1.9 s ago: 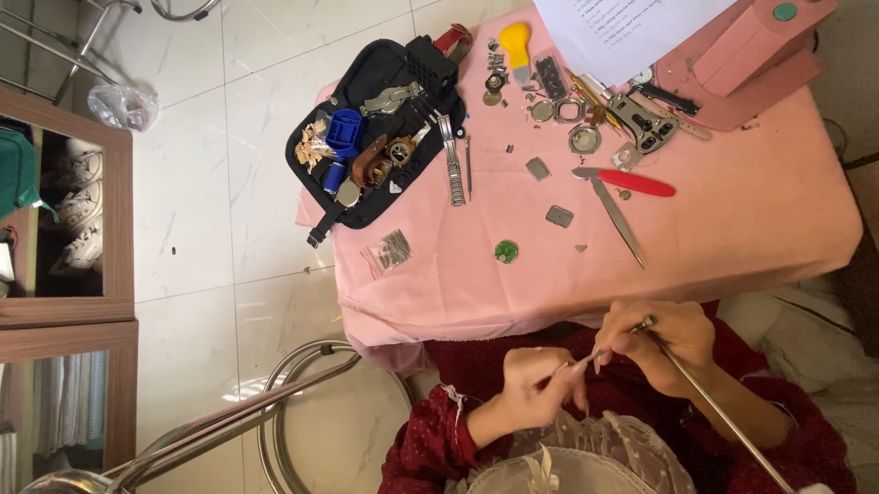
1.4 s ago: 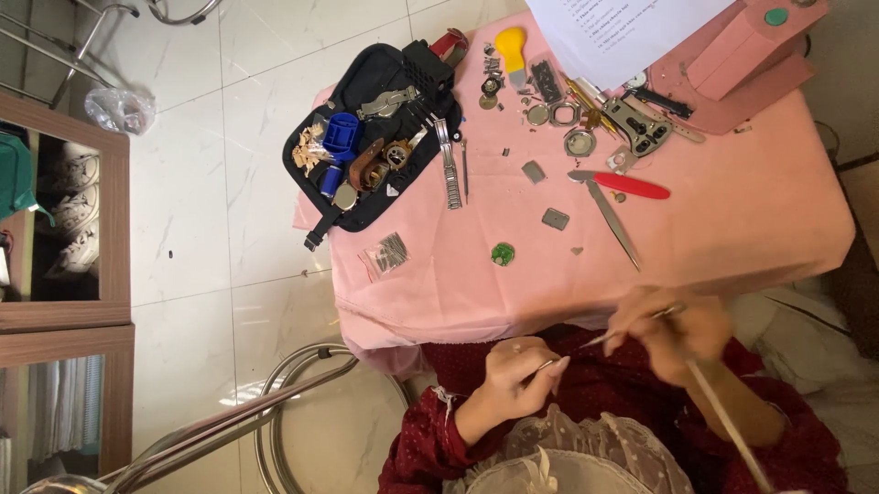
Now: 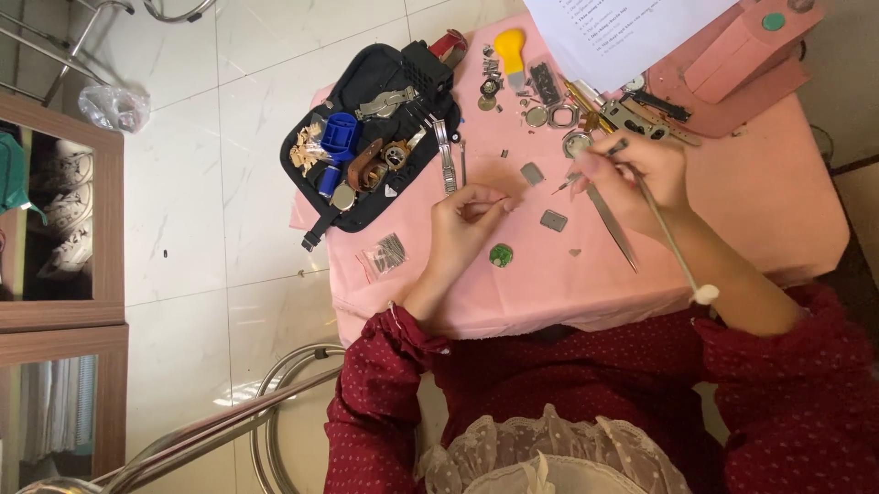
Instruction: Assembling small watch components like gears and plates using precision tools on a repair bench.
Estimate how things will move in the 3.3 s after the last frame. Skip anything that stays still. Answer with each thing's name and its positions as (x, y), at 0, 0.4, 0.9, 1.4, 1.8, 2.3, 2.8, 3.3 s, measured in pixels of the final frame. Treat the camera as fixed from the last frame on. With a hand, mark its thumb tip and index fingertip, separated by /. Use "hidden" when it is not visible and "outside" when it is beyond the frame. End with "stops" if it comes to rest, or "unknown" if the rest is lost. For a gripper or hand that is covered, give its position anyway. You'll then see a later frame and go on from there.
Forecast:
small watchmaker's hammer with white tip: (666, 231) (595, 239) (586, 245) (585, 246) (584, 246) (587, 251) stops
thin steel pin punch: (571, 180) (547, 178) (540, 188) (540, 188) (540, 188) (537, 196) stops
left hand: (510, 203)/(506, 196) (516, 215)/(511, 207) (521, 212)/(517, 202) (516, 219)/(512, 211) (514, 219)/(505, 211) (519, 219)/(513, 212) stops
right hand: (578, 157)/(577, 176) (540, 168)/(541, 175) (528, 185)/(531, 185) (530, 188)/(532, 186) (529, 188)/(531, 187) (527, 197)/(527, 196) stops

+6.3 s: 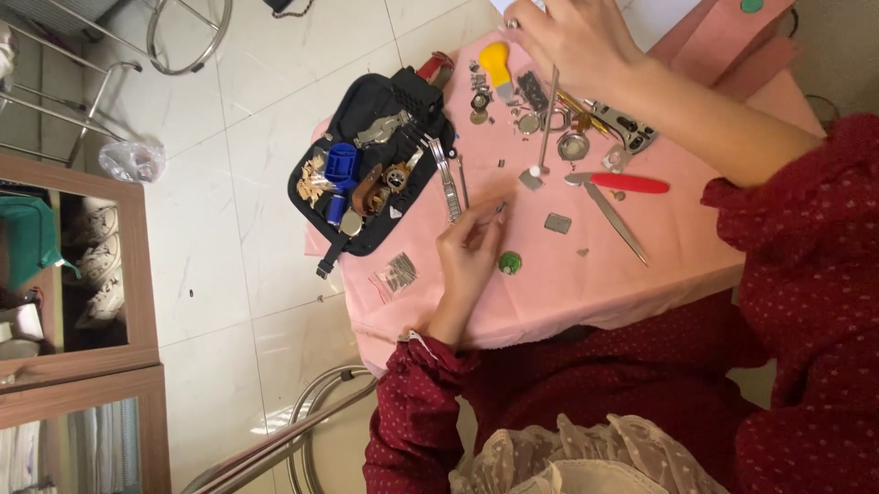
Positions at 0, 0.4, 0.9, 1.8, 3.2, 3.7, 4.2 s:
small watchmaker's hammer with white tip: hidden (604, 207) (594, 213) (588, 235) (578, 104) hidden hidden
thin steel pin punch: hidden (543, 157) (535, 174) (527, 196) hidden hidden hidden
small metal watch band link: (501, 207) (516, 201) (514, 207) (515, 211) (514, 220) (517, 216) (515, 211)
left hand: (502, 215)/(501, 201) (518, 208)/(514, 198) (516, 212)/(509, 194) (519, 212)/(513, 203) (519, 219)/(516, 217) stops

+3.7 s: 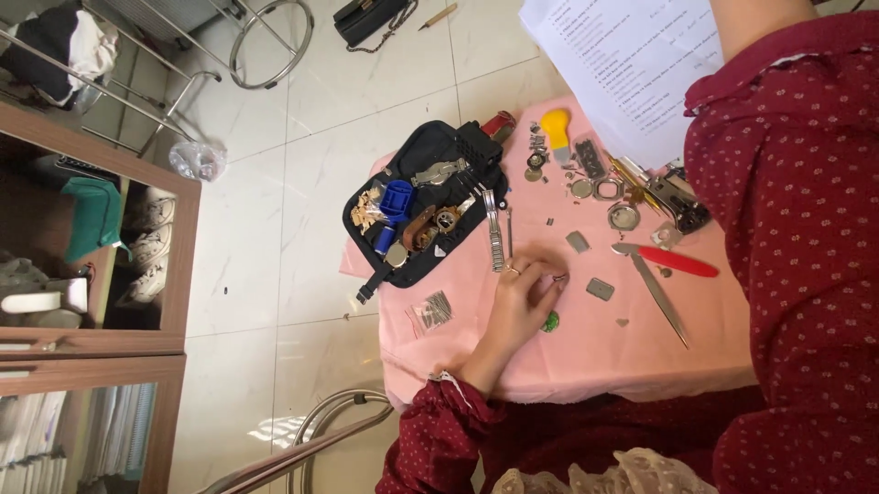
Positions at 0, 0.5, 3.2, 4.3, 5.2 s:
small watchmaker's hammer with white tip: hidden hidden (535, 294) (601, 270) (611, 275)
small metal watch band link: (559, 279) (557, 273) (542, 303) (542, 303) (550, 286)
left hand: (562, 283)/(561, 275) (559, 279)/(556, 272) (356, 444)/(314, 453) (545, 296)/(550, 268) (548, 271)/(549, 268)

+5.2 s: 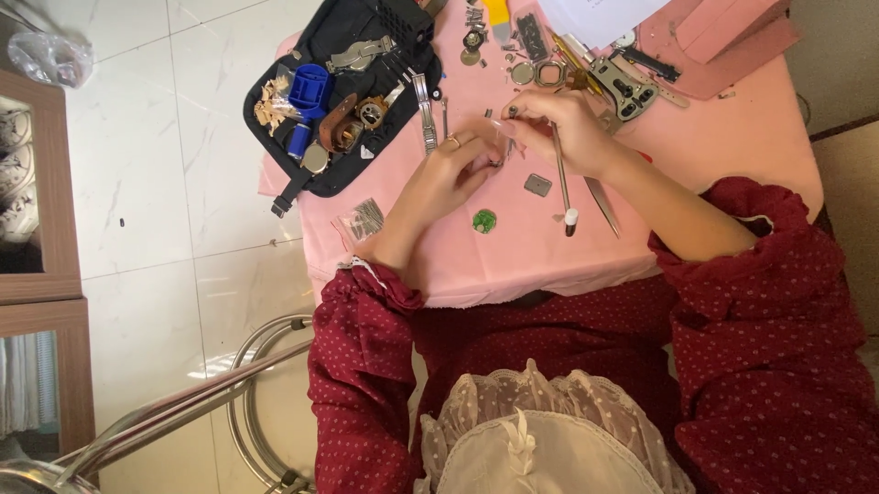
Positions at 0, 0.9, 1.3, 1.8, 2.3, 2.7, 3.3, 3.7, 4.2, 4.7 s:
small watchmaker's hammer with white tip: (560, 166) (556, 168) (556, 169) (556, 169) (557, 170) (561, 175) (556, 198) (549, 202) stops
left hand: (494, 168)/(496, 164) (486, 169)/(495, 168) (501, 176)/(505, 162) (495, 168)/(496, 161) (496, 167)/(497, 151) (494, 168)/(493, 148) (496, 171)/(498, 137) stops
right hand: (501, 125)/(503, 126) (499, 128)/(500, 129) (500, 128)/(500, 128) (498, 129)/(499, 126) (500, 128)/(500, 128) (500, 129)/(500, 127) (500, 140)/(496, 141) stops

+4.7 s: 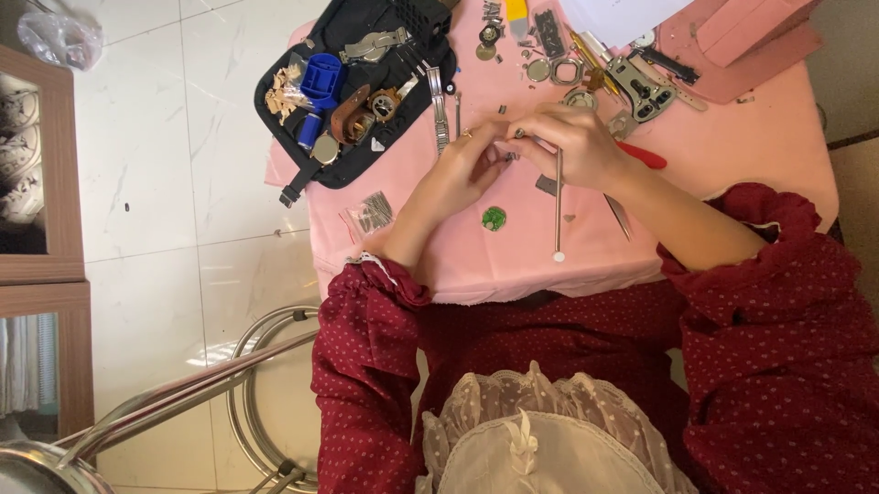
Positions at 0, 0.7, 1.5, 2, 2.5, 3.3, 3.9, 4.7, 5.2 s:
left hand: (506, 168)/(515, 137) (506, 169)/(516, 138) (505, 168)/(514, 139) (505, 167)/(512, 143) (503, 167)/(512, 150) stops

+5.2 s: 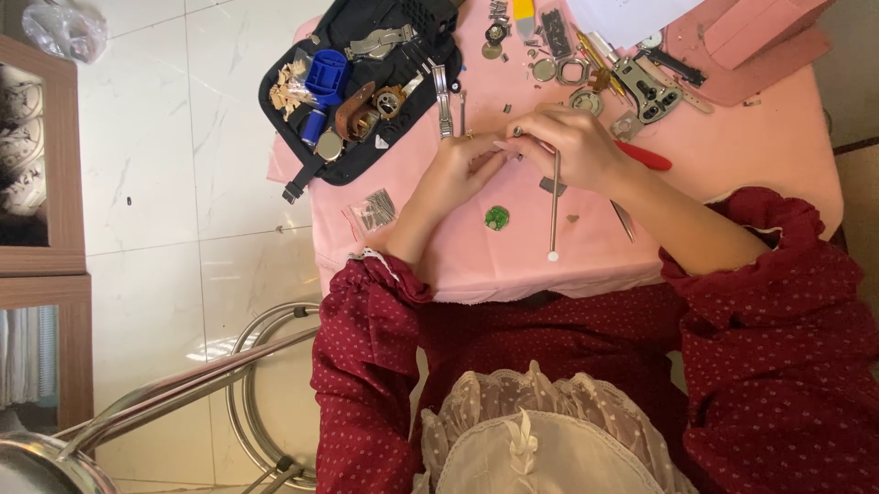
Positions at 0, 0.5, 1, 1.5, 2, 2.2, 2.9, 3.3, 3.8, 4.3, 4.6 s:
small watchmaker's hammer with white tip: (555, 198) (592, 168) (556, 147) (597, 95) (684, 91) (686, 93) (582, 168) stops
thin steel pin punch: (518, 141) (552, 108) (546, 133) (546, 133) (546, 133) (546, 133) (541, 125) stops
small metal watch band link: (518, 155) (521, 153) (522, 151) (522, 150) (507, 141) (384, 87) (507, 154) (513, 159) stops
left hand: (509, 155)/(514, 154) (512, 154)/(524, 143) (513, 159)/(526, 147) (510, 160)/(527, 150) (492, 147)/(505, 137) (384, 94)/(379, 89) (512, 160)/(517, 151) (517, 167)/(526, 158) (513, 169)/(522, 160) (511, 157)/(512, 133) (467, 117)/(445, 103)
right hand: (504, 135)/(505, 134) (538, 97)/(557, 108) (543, 98)/(553, 99) (582, 45)/(565, 76) (647, 13)/(594, 47) (649, 14)/(594, 47) (536, 126)/(537, 136) (534, 122)/(538, 129) stops

